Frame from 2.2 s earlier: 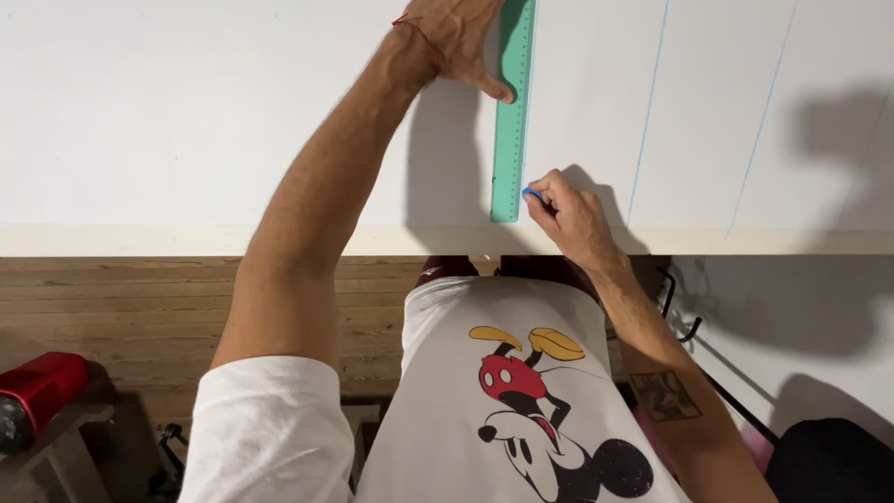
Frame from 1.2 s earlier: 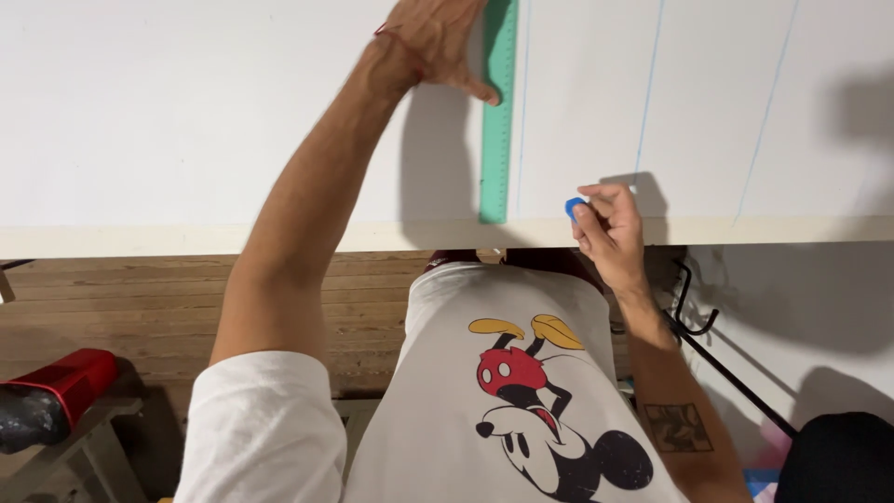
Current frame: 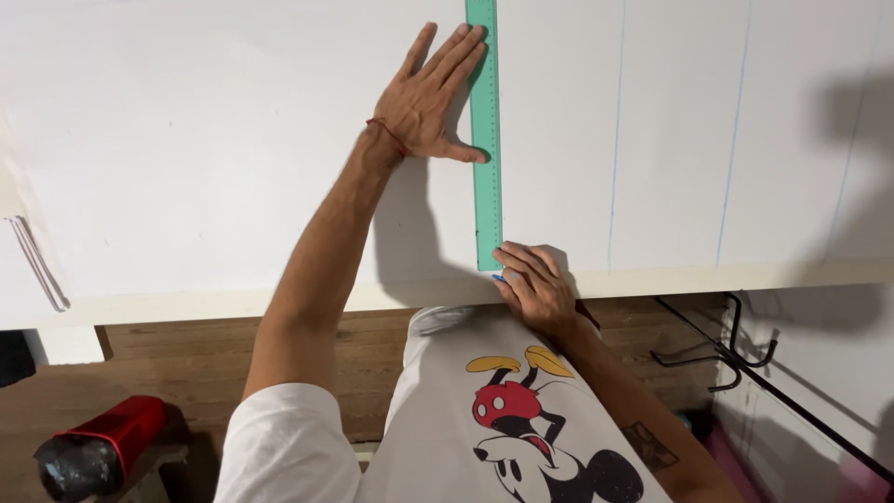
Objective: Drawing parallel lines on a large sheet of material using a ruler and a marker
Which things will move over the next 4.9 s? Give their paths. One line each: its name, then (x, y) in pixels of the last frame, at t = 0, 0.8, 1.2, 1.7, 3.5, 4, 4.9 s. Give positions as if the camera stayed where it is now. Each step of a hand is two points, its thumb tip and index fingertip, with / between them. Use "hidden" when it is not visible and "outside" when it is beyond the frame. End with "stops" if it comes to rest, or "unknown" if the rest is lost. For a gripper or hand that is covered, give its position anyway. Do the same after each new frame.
green ruler: (485, 123) (488, 132) (488, 129) (482, 126) (483, 128) (489, 130) (386, 175)
blue marking chalk: (497, 278) (498, 287) (502, 284) (534, 9) hidden (523, 232) (528, 284)
left hand: (489, 168)/(485, 45) (490, 168)/(481, 49) (491, 169)/(482, 45) (487, 167)/(482, 42) (487, 171)/(483, 46) (488, 166)/(486, 43) (398, 222)/(374, 105)
right hand: (497, 278)/(503, 276) (495, 286)/(509, 290) (505, 282)/(511, 280) outside unknown

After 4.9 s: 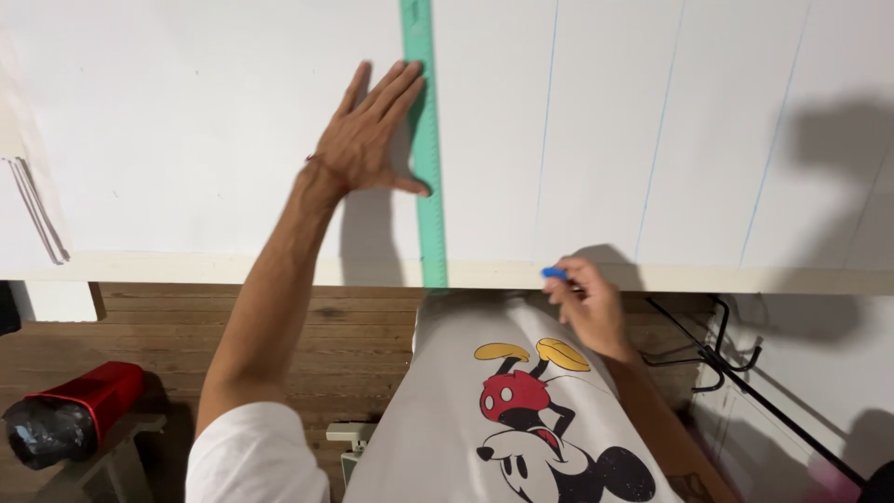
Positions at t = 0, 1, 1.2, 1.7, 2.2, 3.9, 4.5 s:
green ruler: (426, 148) (416, 115) (414, 112) (414, 115) (414, 112) (410, 109) (421, 109)
blue marking chalk: (555, 272) (425, 259) (425, 258) (422, 260) (423, 259) outside (444, 267)
left hand: (434, 198)/(422, 73) (415, 153)/(409, 36) (415, 152)/(412, 33) (415, 152)/(415, 28) (414, 152)/(413, 25) (412, 152)/(416, 20) (421, 149)/(422, 21)
right hand: (552, 283)/(550, 270) (427, 257)/(438, 264) (428, 257)/(439, 263) (429, 256)/(441, 266) (428, 255)/(440, 264) outside/(452, 4) (444, 265)/(445, 267)

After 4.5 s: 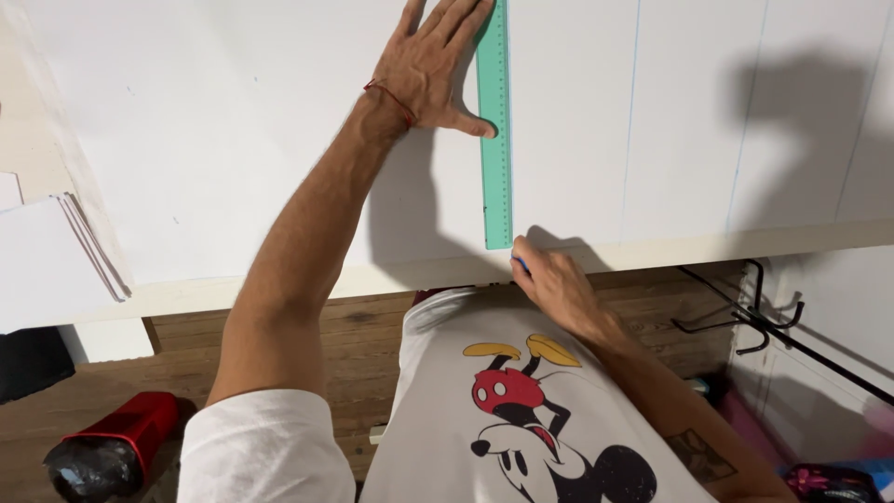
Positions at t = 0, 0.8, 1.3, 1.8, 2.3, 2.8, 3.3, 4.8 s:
green ruler: (493, 98) (411, 157) (411, 160) (413, 160) (390, 156) (351, 145) (364, 114) (365, 111)
blue marking chalk: (520, 261) (526, 239) (527, 246) (526, 244) (620, 212) (385, 290) (394, 271) (427, 51)
left hand: (496, 140)/(490, 1) (422, 197)/(389, 79) (423, 195)/(391, 82) (425, 195)/(394, 82) (405, 202)/(377, 89) (359, 191)/(339, 66) (374, 160)/(355, 32) (376, 151)/(352, 26)
right hand: (518, 260)/(520, 261) (523, 250)/(524, 242) (522, 249)/(529, 245) (523, 245)/(531, 243) (620, 212)/(614, 205) (382, 292)/(398, 286) (391, 274)/(407, 271) (425, 53)/(432, 48)

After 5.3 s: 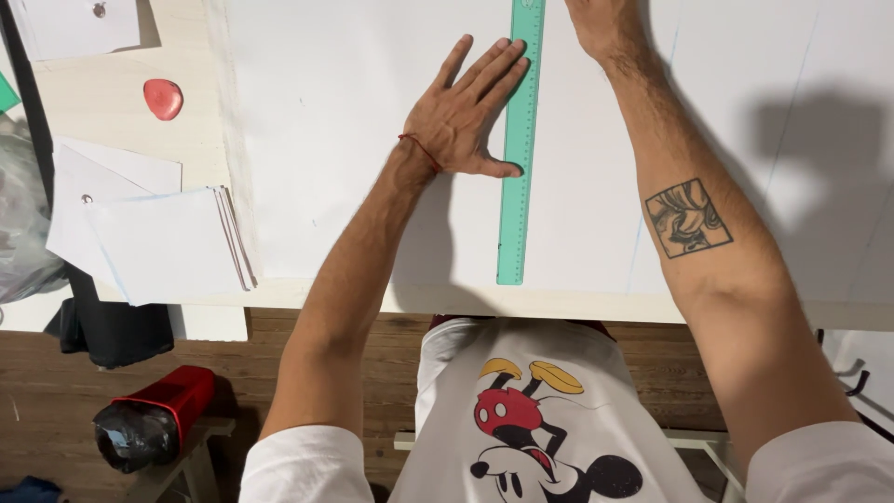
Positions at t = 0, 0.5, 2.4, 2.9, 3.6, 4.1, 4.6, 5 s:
green ruler: (520, 137) (517, 141) hidden hidden (474, 159) (396, 179) (402, 145) (410, 142)
blue marking chalk: (576, 64) (557, 31) (541, 293) (543, 286) (734, 264) (481, 340) (421, 294) (422, 289)

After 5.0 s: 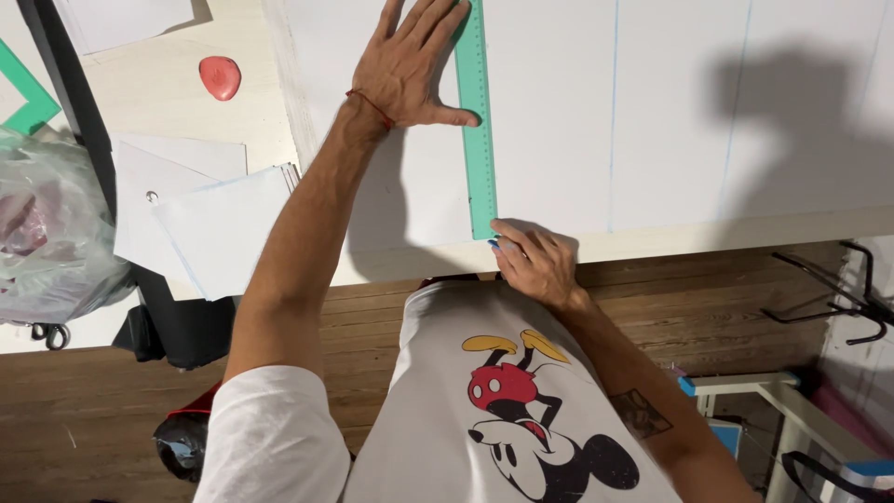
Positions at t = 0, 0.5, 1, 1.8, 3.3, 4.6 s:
green ruler: (474, 87) (474, 90) (475, 89) (462, 87) (464, 118) (468, 135)
blue marking chalk: (494, 243) (492, 251) (493, 250) hidden (506, 197) (511, 206)
left hand: (481, 128)/(464, 4) (480, 128)/(461, 8) (480, 129)/(465, 2) (469, 130)/(458, 0) (470, 161)/(459, 35) (476, 177)/(460, 54)
right hand: (492, 243)/(501, 243) (491, 249)/(503, 248) (491, 248)/(501, 247) outside (501, 201)/(508, 198) (501, 208)/(510, 204)

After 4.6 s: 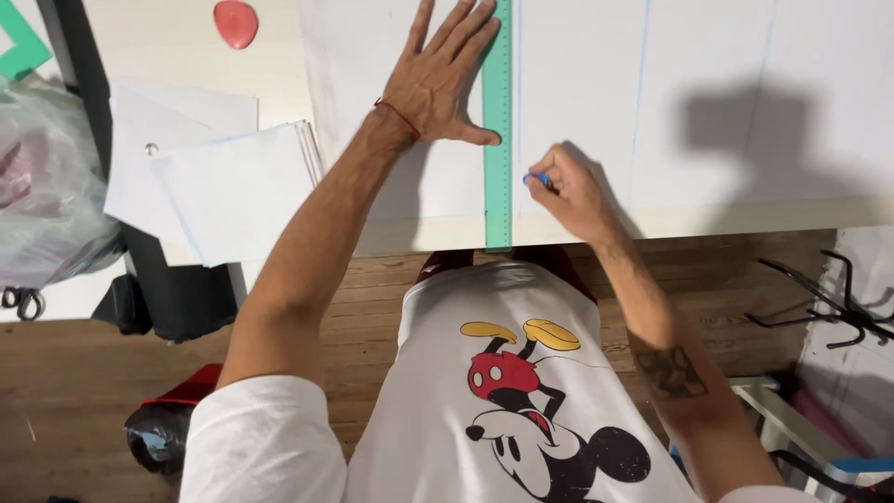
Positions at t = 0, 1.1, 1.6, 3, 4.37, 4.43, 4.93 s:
green ruler: (497, 102) (499, 108) (498, 98) (370, 51) (377, 55) (377, 53) (365, 40)
blue marking chalk: (536, 179) (532, 208) (536, 197) (395, 222) (401, 216) (412, 207) hidden
left hand: (503, 147)/(495, 17) (497, 144)/(488, 36) (506, 147)/(497, 19) (380, 102)/outside (387, 96)/outside (384, 95)/outside (373, 90)/outside
right hand: (526, 181)/(536, 177) (524, 211)/(531, 209) (527, 204)/(536, 200) (391, 214)/(402, 211) (399, 209)/(409, 205) (403, 204)/(408, 198) outside

